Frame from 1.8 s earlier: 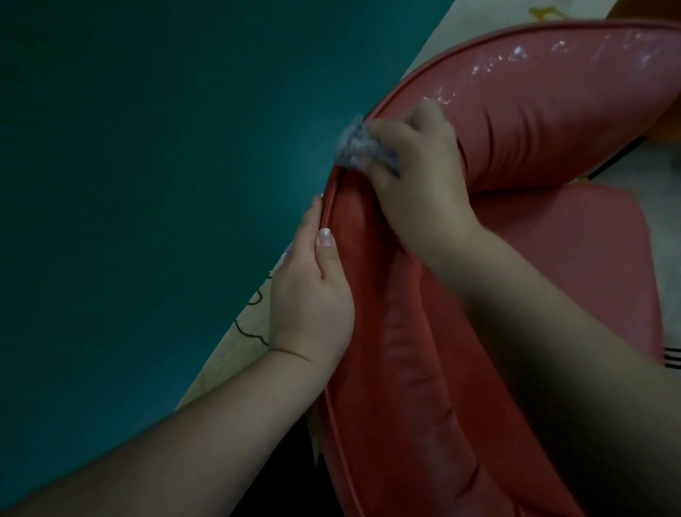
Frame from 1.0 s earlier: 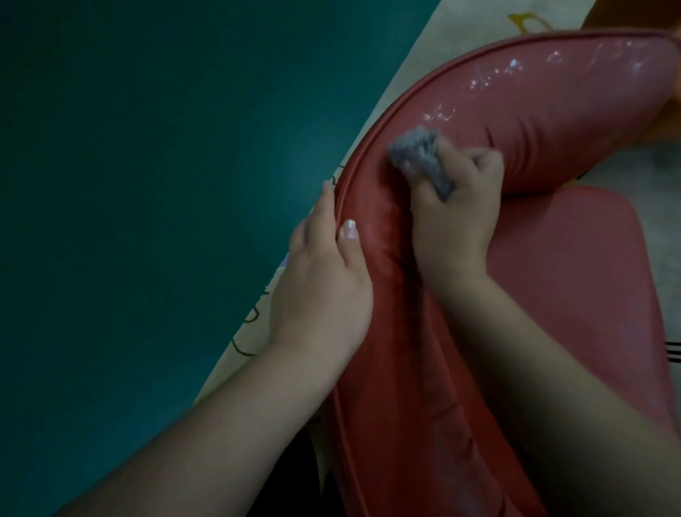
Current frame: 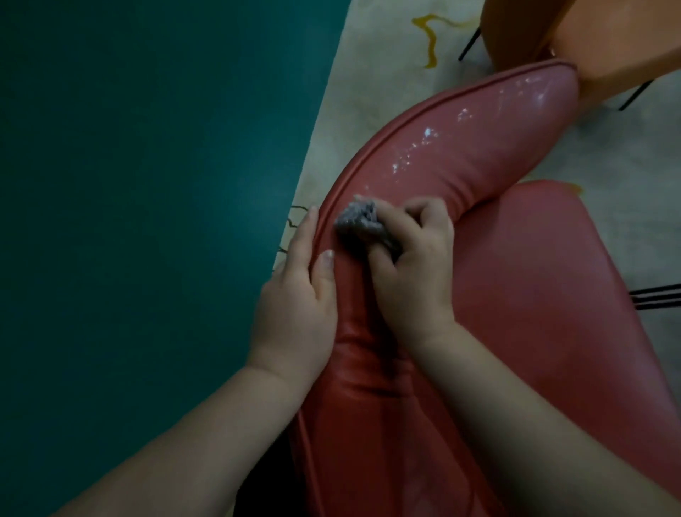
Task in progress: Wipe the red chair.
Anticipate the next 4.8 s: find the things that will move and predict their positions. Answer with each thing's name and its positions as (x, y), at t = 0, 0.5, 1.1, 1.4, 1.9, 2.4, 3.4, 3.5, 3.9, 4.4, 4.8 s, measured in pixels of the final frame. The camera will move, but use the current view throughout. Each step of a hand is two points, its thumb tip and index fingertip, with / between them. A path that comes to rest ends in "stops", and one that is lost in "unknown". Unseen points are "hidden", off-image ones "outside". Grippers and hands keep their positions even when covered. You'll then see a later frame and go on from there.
small gray cleaning cloth: (363, 222) (369, 167) (396, 167) (403, 163) (424, 155) (442, 118) (499, 91) (492, 97) (526, 89) (559, 76) (567, 75)
left hand: (328, 255)/(316, 206) (334, 252)/(323, 203) (357, 180)/(362, 142) (368, 157)/(377, 126) (393, 125)/(406, 102) (412, 112)/(426, 90) (443, 96)/(455, 84) (446, 92)/(455, 82) (508, 69)/(504, 72) (514, 118)/(522, 57) (515, 114)/(528, 52)
right hand: (374, 237)/(364, 196) (381, 182)/(377, 148) (384, 159)/(399, 138) (396, 161)/(413, 138) (417, 157)/(434, 130) (440, 112)/(454, 97) (492, 88)/(513, 72) (486, 95)/(508, 80) (519, 86)/(544, 70) (553, 74)/(575, 63) (562, 73)/(586, 61)

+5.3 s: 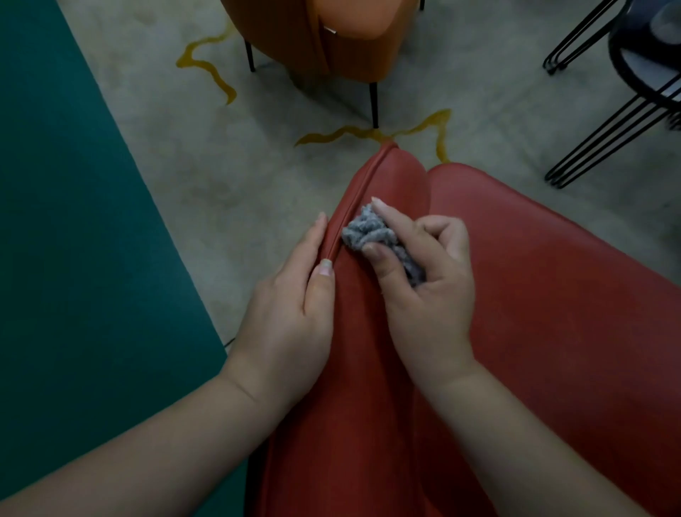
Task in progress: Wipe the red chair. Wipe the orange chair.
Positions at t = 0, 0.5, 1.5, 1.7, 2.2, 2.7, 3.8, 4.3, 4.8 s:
small gray cleaning cloth: (375, 237) (395, 197) (410, 153) (379, 220) (435, 158) (435, 190) (535, 445) (274, 456) outside
left hand: (325, 260)/(326, 209) (326, 261)/(328, 209) (358, 272)/(346, 200) (362, 274)/(347, 199) (364, 273)/(350, 198) (360, 271)/(346, 199) (297, 456)/(276, 358) outside/(42, 312) outside
right hand: (371, 234)/(390, 192) (390, 197)/(405, 163) (398, 154)/(407, 133) (375, 223)/(389, 184) (432, 154)/(430, 146) (434, 191)/(437, 179) (528, 462)/(527, 397) (249, 474)/(305, 381) outside/(23, 127)

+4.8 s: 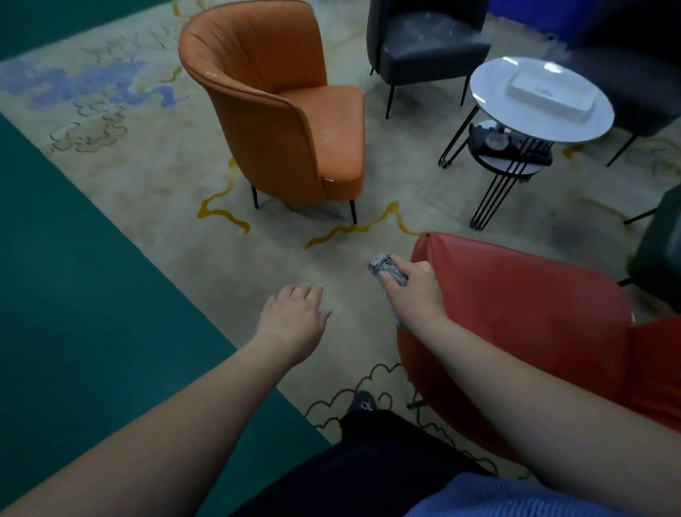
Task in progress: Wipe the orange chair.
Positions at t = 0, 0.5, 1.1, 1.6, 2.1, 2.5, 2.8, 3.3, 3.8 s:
small gray cleaning cloth: (386, 269) (363, 192) (351, 139) (400, 112) (431, 76) (444, 45) (458, 24) (423, 12) (370, 3)
left hand: (329, 305)/(319, 279) (310, 228)/(302, 214) (292, 147)/(294, 138) (348, 114)/(349, 111) (384, 76)/(381, 76) (396, 48)/(393, 49) (400, 38)/(395, 40) (382, 40)/(371, 44) (344, 43)/(332, 46)
right hand: (385, 269)/(393, 253) (360, 189)/(366, 177) (348, 136)/(359, 130) (399, 108)/(407, 106) (429, 71)/(435, 72) (443, 41)/(446, 43) (454, 22)/(455, 29) (422, 10)/(420, 10) outside

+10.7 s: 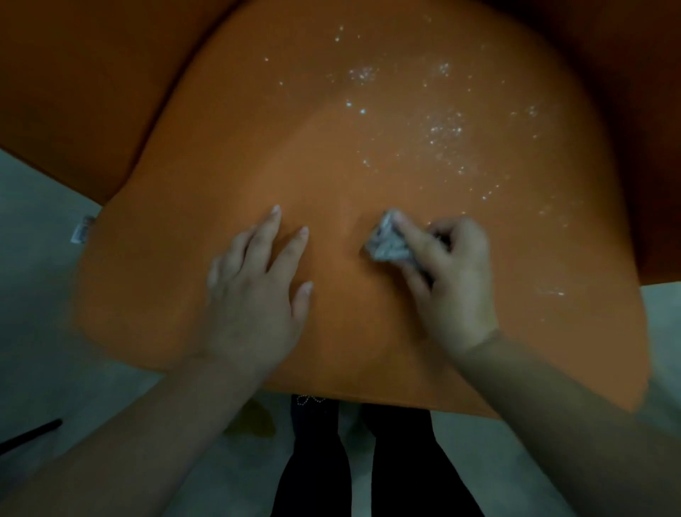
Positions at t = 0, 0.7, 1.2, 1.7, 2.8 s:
small gray cleaning cloth: hidden hidden (352, 351) (441, 306) (507, 236)

